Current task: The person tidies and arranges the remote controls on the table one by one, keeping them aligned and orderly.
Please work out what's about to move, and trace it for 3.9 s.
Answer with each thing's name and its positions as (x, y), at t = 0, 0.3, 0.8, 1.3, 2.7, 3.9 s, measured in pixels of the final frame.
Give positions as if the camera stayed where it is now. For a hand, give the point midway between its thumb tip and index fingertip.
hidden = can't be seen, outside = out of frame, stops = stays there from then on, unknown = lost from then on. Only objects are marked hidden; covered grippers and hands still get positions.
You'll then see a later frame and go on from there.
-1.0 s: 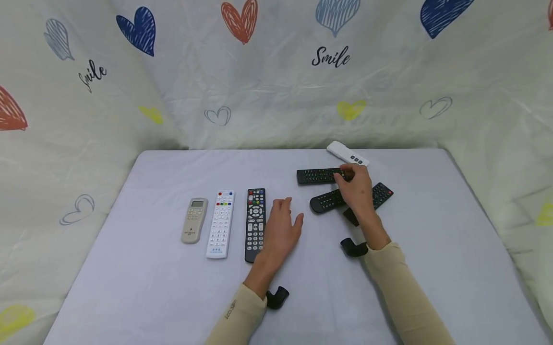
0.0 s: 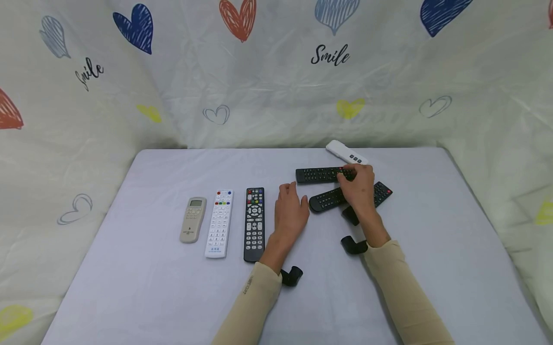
slim black remote control: (325, 175) (326, 175) (325, 176) (325, 177) (324, 183) (316, 192)
left hand: (307, 190) (309, 185) (308, 185) (306, 183) (311, 198) (320, 212)
right hand: (350, 171) (353, 170) (354, 171) (353, 170) (348, 165) (331, 168)

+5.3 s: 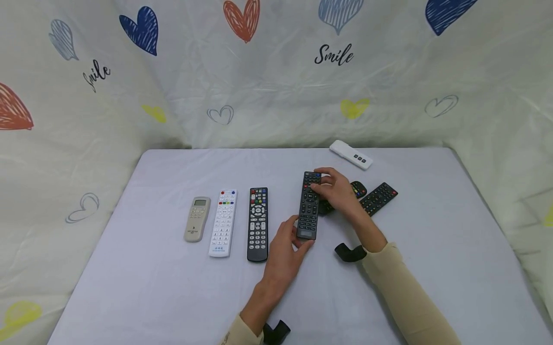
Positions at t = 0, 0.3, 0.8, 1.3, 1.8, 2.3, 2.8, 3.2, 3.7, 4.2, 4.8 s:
slim black remote control: (309, 204) (307, 206) (303, 208) (299, 210) (297, 211) (295, 214) (294, 220) stops
left hand: (314, 229) (311, 231) (309, 233) (306, 235) (304, 236) (302, 238) (302, 245) stops
right hand: (321, 177) (317, 178) (313, 182) (308, 182) (304, 184) (301, 187) (299, 193) stops

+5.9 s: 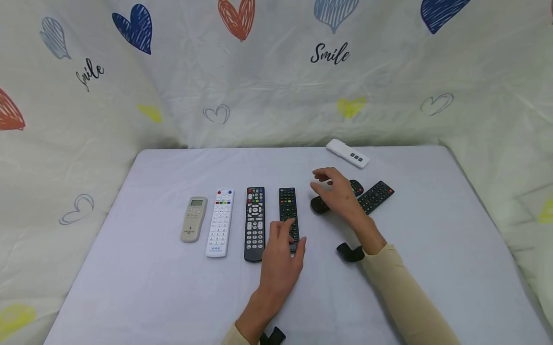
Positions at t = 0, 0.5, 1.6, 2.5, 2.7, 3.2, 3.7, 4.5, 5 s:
rounded black remote control: (337, 196) (337, 196) (337, 196) (338, 197) (339, 198) (341, 204) (342, 207) (335, 210) (331, 212)
left hand: (308, 230) (317, 222) (328, 214) (330, 212) (331, 213) (338, 220) (347, 226) (343, 227) (339, 230)
right hand: (320, 178) (337, 179) (361, 181) (359, 183) (358, 182) (354, 183) (347, 185) (339, 186) (334, 188)

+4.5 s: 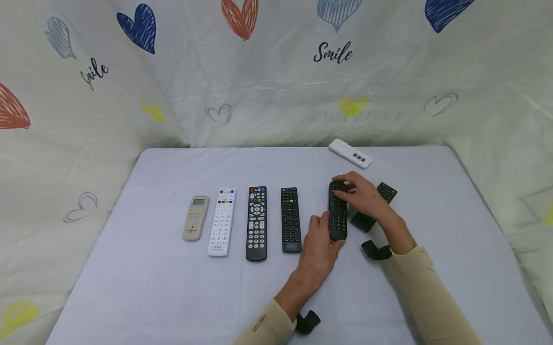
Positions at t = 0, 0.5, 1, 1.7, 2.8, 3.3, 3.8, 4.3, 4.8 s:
rounded black remote control: (338, 210) (334, 212) (330, 215) (324, 216) stops
left hand: (345, 227) (341, 230) (338, 232) (333, 233) (331, 235) (331, 235) (333, 235) (339, 230) (361, 232)
right hand: (341, 186) (337, 188) (333, 192) (327, 194) (324, 196) unknown

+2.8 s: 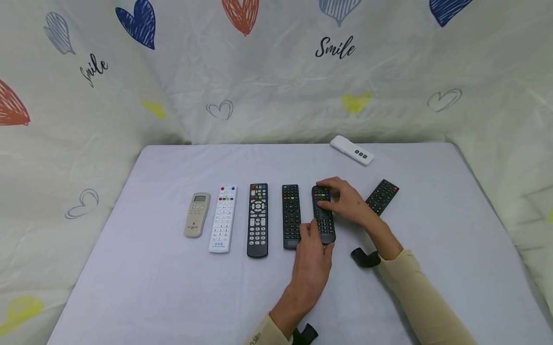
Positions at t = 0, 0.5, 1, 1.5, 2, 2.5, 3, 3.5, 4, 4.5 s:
left hand: (332, 232) (332, 233) (334, 233) (341, 227) (362, 229) (367, 228) (369, 225) (371, 226) stops

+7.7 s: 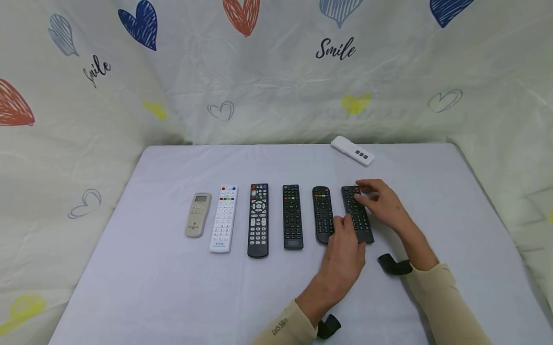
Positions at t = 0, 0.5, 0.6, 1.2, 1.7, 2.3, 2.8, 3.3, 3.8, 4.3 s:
small white three-button remote control: (353, 150) (353, 150) (353, 150) (353, 150) (353, 150) (351, 150) (345, 157) (342, 162) stops
left hand: (365, 229) (366, 219) (366, 216) (358, 203) (355, 204) (350, 198) (335, 186) (331, 172) (329, 170) (329, 168)
right hand: (364, 189) (370, 185) (372, 184) (373, 174) (376, 163) (374, 158) (370, 161) (368, 164) stops

